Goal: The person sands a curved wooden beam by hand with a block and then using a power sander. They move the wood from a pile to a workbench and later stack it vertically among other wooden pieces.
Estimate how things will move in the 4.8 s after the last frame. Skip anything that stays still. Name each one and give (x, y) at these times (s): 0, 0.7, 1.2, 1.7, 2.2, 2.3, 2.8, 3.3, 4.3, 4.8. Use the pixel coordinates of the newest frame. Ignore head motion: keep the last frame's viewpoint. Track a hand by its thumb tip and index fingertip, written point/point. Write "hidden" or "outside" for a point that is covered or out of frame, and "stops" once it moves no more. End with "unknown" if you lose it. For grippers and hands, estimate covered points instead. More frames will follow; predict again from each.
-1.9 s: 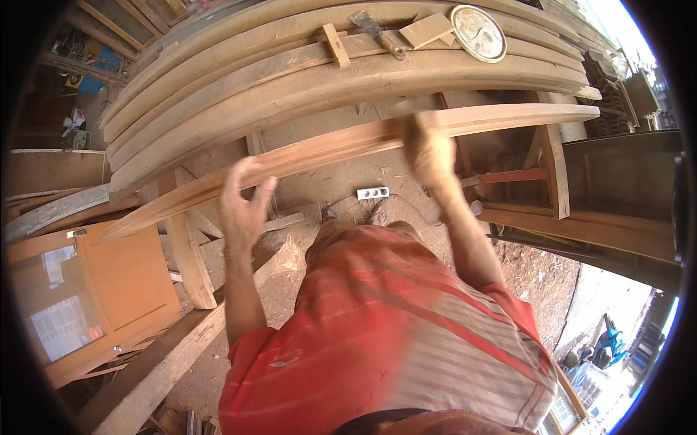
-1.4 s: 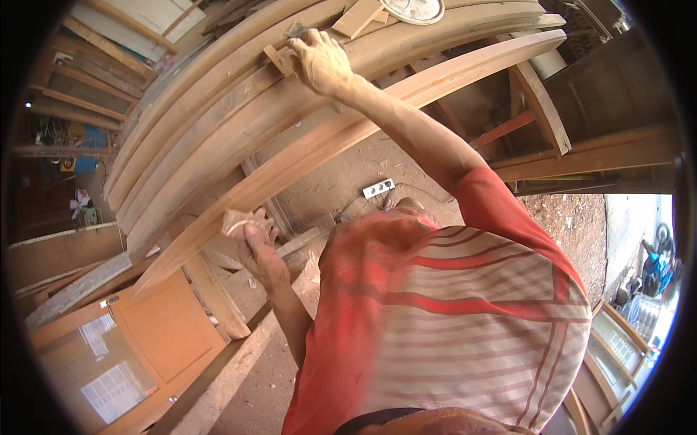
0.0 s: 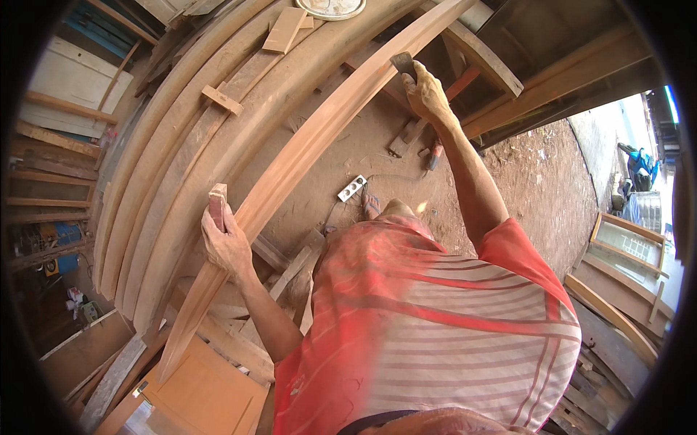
sanding block wrapped in sandpaper: (218, 209) (219, 206) (220, 205) (220, 206) (220, 209) (218, 209) (193, 228) (194, 222) (201, 221) (295, 245)
metal scraper with wooden handle: (407, 70) (403, 71) (410, 67) (411, 65) (401, 84) (433, 68) (468, 13) (459, 19) (440, 35) (328, 93)
left hand: (226, 207)/(208, 207) (228, 204)/(210, 204) (229, 206)/(212, 205) (229, 206)/(212, 206) (228, 210)/(213, 211) (227, 210)/(211, 211) (199, 216)/(191, 227) (200, 210)/(186, 222) (203, 206)/(198, 219) (300, 244)/(293, 246)
right hand: (404, 75)/(413, 64) (401, 80)/(413, 68) (406, 74)/(418, 63) (407, 72)/(419, 61) (406, 91)/(408, 86) (434, 72)/(432, 69) (468, 13)/(473, 19) (460, 19)/(466, 23) (444, 39)/(446, 41) (346, 99)/(330, 90)

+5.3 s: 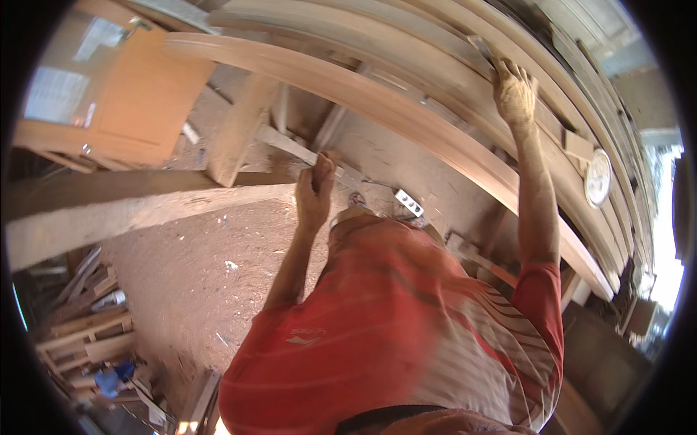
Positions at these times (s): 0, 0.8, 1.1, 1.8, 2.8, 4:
sanding block wrapped in sandpaper: (322, 171) (499, 222) (526, 235) (399, 191) (511, 231) (537, 231)
metal scraper with wooden handle: (487, 54) (495, 71) stops
left hand: (335, 175)/(328, 173) (491, 238)/(495, 218) (511, 249)/(516, 231) (409, 207)/(389, 172) (420, 147)/(448, 117) (420, 145)/(441, 126)
right hand: (497, 76)/(498, 61) (500, 232)/(502, 222) (528, 242)/(528, 234) (405, 181)/(397, 173) (519, 233)/(507, 232) (552, 242)/(536, 239)

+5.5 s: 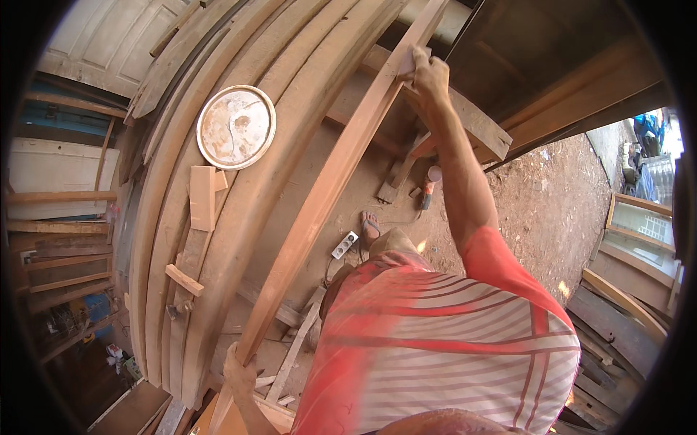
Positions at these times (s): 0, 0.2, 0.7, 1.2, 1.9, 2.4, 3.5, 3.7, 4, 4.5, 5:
sanding block wrapped in sandpaper: (413, 61) (425, 49) (424, 48) (409, 72) (434, 21) (418, 56) (298, 223) (256, 331) (306, 215) (257, 347) (248, 354)
left hand: (253, 355)/(236, 341) (250, 355)/(235, 342) (251, 357)/(236, 346) (251, 356)/(236, 345) (252, 361)/(234, 348) (252, 354)/(236, 343) (242, 379)/(212, 382) (239, 373)/(212, 373) (241, 368)/(219, 370) (229, 400)/(222, 397) (233, 384)/(224, 368)
right hand: (419, 48)/(416, 61) (425, 41)/(422, 54) (425, 38)/(422, 51) (416, 54)/(413, 69) (440, 15)/(437, 25) (420, 47)/(417, 60) (288, 233)/(284, 217) (261, 326)/(249, 321) (292, 223)/(298, 209) (269, 349)/(252, 347) (259, 352)/(241, 354)

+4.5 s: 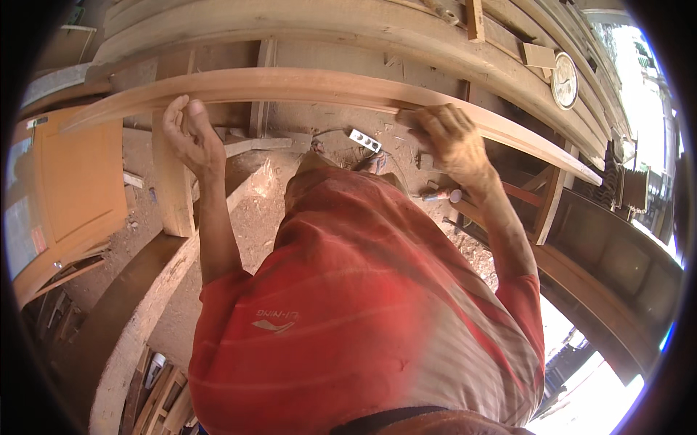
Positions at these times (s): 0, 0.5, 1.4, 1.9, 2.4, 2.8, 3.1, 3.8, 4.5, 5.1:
long wooden plank with moulded edge: (365, 91) (365, 91) (365, 91) (365, 91) (365, 91) (365, 91) (365, 91) (365, 91) (363, 95) (352, 124)
sanding block wrapped in sandpaper: (414, 119) (380, 105) (327, 96) (198, 97) (92, 103) (121, 107) (74, 112) (464, 48) hidden hidden
left hand: (207, 104)/(184, 93) (190, 103)/(209, 76) (195, 108)/(203, 84) (205, 100)/(223, 69) (225, 66)/(221, 75) (228, 78)/(229, 73) (210, 95)/(239, 67) (201, 106)/(205, 88) (232, 74)/(207, 84) (216, 132)/(218, 117)
right hand: (412, 134)/(415, 112) (391, 120)/(391, 97) (325, 104)/(316, 80) (191, 107)/(186, 89) (95, 111)/(95, 98) (120, 118)/(116, 105) (82, 114)/(77, 106) (445, 59)/(442, 39) (401, 90)/(408, 51) (421, 157)/(422, 121)

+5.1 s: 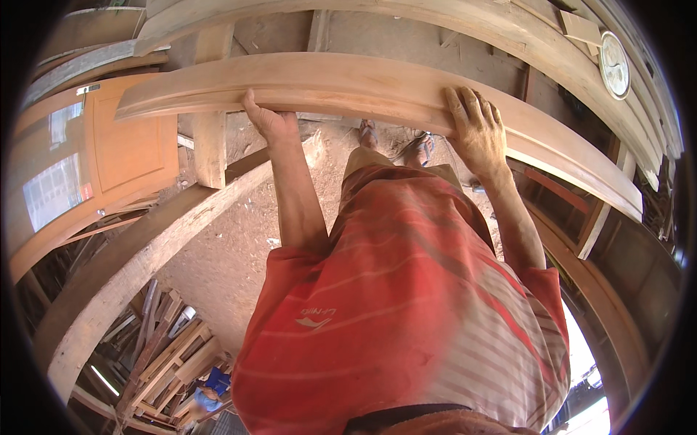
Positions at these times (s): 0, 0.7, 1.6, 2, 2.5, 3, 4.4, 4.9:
long wooden plank with moulded edge: (376, 89) (389, 103) (458, 111) (455, 120) (470, 147) (471, 163) (416, 213) (428, 238)
left hand: (244, 94)/(250, 81) (258, 125)/(250, 123) (395, 83)/(373, 68) (391, 98)/(362, 73) (371, 146)/(363, 104) (361, 162)/(361, 132) (289, 199)/(301, 166) (365, 244)/(386, 221)
right hand: (453, 131)/(450, 90) (451, 176)/(459, 169) (529, 165)/(508, 141) (528, 168)/(515, 140) (525, 185)/(516, 151) (516, 178)/(498, 153) (452, 238)/(447, 202) (471, 274)/(477, 250)

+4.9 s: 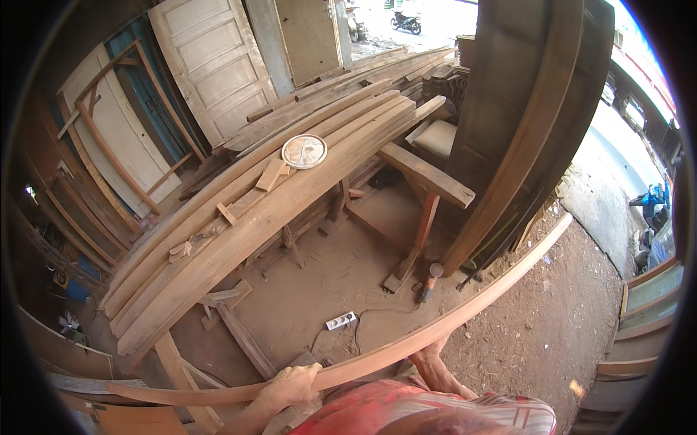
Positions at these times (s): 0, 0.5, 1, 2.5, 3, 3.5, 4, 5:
long wooden plank with moulded edge: (387, 355) (465, 358) (539, 357) outside hidden hidden hidden hidden
left hand: (320, 391)/(318, 369) (445, 385)/(444, 363) (532, 377)/(536, 357) outside unknown
right hand: (452, 325)/(435, 315) (534, 322)/(517, 314) (594, 317)/(579, 311) (592, 390)/(564, 388) unknown

